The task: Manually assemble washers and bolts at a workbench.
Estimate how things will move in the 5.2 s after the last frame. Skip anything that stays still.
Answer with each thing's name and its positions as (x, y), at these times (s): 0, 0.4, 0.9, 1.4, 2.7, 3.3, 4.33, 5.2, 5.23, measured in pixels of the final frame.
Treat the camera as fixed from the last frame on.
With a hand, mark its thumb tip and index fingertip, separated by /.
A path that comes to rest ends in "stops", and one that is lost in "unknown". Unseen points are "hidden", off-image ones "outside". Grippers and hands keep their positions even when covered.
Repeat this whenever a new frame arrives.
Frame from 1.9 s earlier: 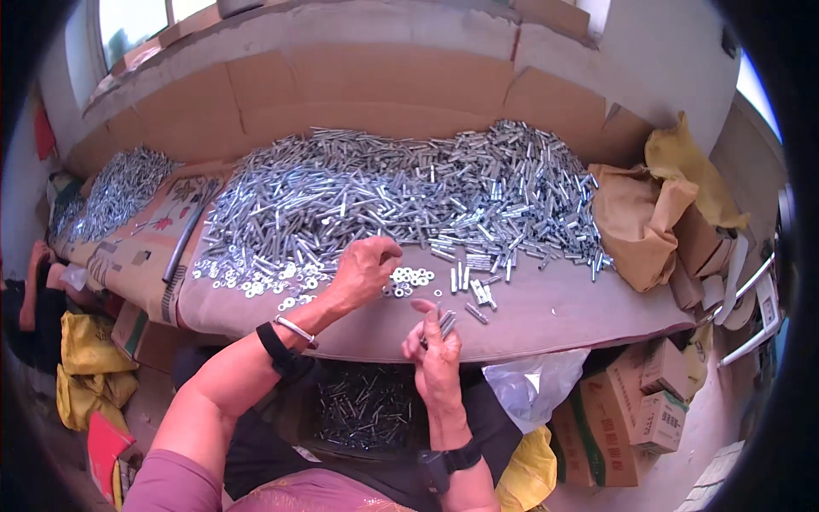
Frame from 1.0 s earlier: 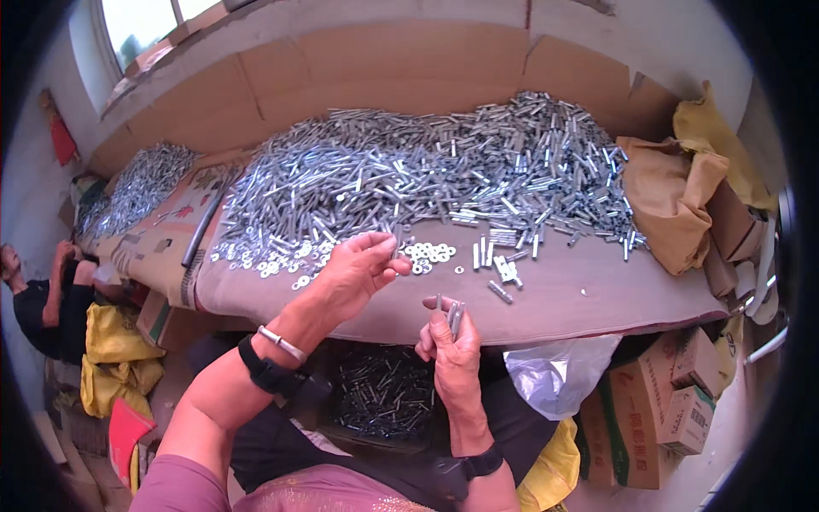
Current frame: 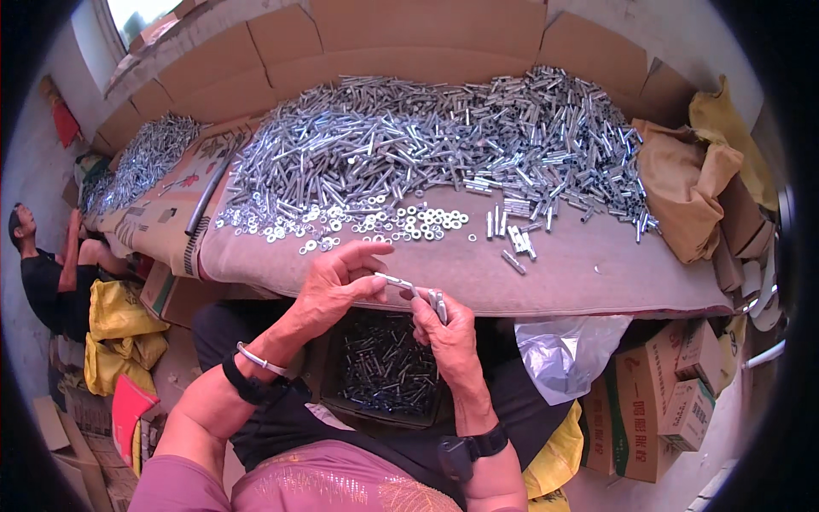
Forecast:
bunch of steel bolts: (439, 306) (425, 312) (459, 296) (453, 298) (465, 294) (484, 290) (477, 295) stops
steel anchor sleeve: (393, 280) (394, 293) (435, 302) (429, 303) (438, 293) (458, 293) (452, 295) stops
flat steel washer: hidden hidden hidden hidden (430, 281) (457, 282) (445, 286) stops
left hand: (383, 279)/(388, 249) (382, 277)/(386, 268) (377, 265)/(380, 252) (371, 239)/(371, 233) (422, 283)/(425, 274) (451, 291)/(455, 269) (436, 274)/(436, 278) (435, 289)/(438, 266) (433, 288)/(433, 262)
right hand: (415, 301)/(406, 293) (405, 308)/(396, 305) (444, 289)/(424, 287) (440, 287)/(421, 289) (448, 281)/(438, 273) (470, 279)/(457, 267) (463, 281)/(455, 277) (459, 284)/(447, 277) (458, 284)/(446, 276)

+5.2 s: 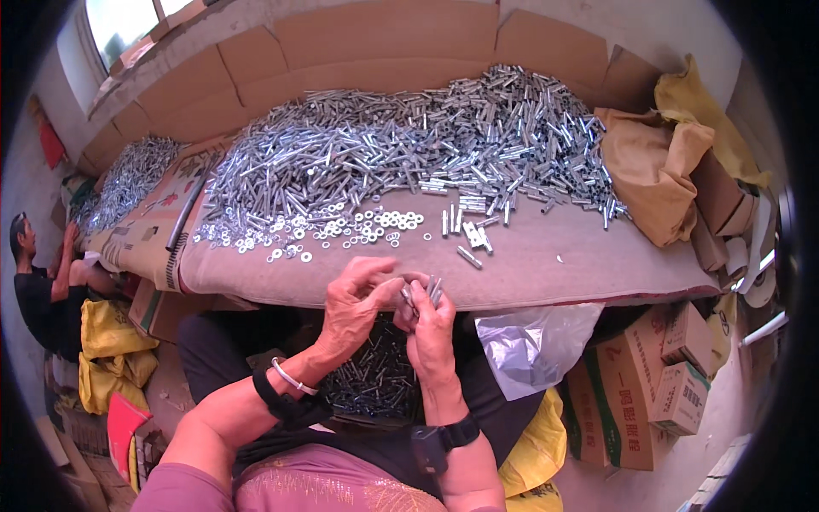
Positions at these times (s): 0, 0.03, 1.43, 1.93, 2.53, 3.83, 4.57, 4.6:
bunch of steel bolts: (434, 291) (434, 289) (400, 314) (407, 305) (378, 324) (397, 297) (408, 294) (409, 294)
steel anchor sleeve: (444, 223) (444, 223) (453, 216) (382, 276) (363, 309) (369, 301) (381, 296) (382, 295)
flat steel washer: (306, 256) (306, 256) (306, 256) (306, 256) (306, 256) (335, 265) (376, 284) (377, 284)
left hand: (393, 288)/(396, 266) (391, 287)/(391, 262) (447, 223)/(439, 218) (365, 269)/(370, 262) (353, 301)/(360, 298) (333, 263)/(333, 262) (371, 283)/(374, 283) (372, 283)/(374, 283)
right hand: (418, 282)/(406, 276) (416, 282)/(405, 275) (391, 317)/(389, 312) (387, 300)/(379, 308) (358, 327)/(349, 333) (377, 284)/(367, 282) (393, 280)/(384, 276) (393, 280)/(383, 276)

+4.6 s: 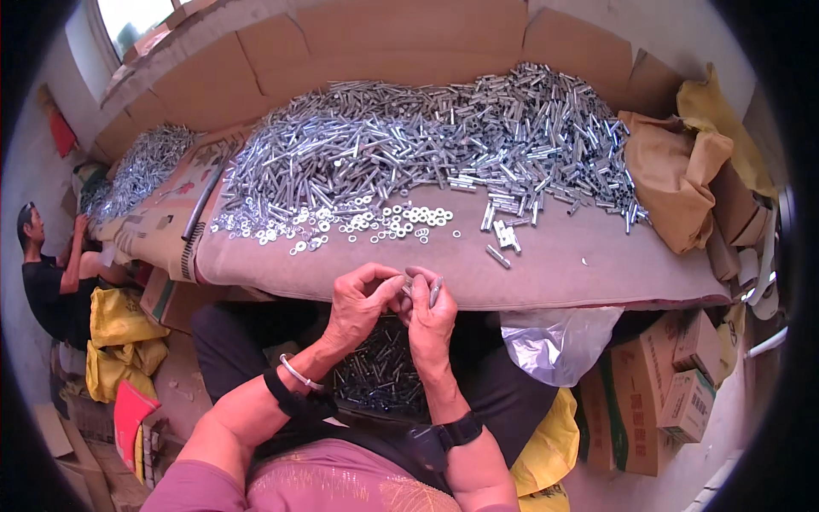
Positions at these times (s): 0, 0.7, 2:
bunch of steel bolts: (435, 292) (440, 293) (466, 292)
steel anchor sleeve: (409, 293) (413, 294) (438, 288)
flat steel washer: (406, 282) (411, 288) (437, 283)
left hand: (399, 280)/(400, 280) (403, 280)/(403, 278) (423, 280)/(424, 271)
right hand: (420, 277)/(410, 273) (423, 278)/(413, 271) (451, 275)/(443, 265)

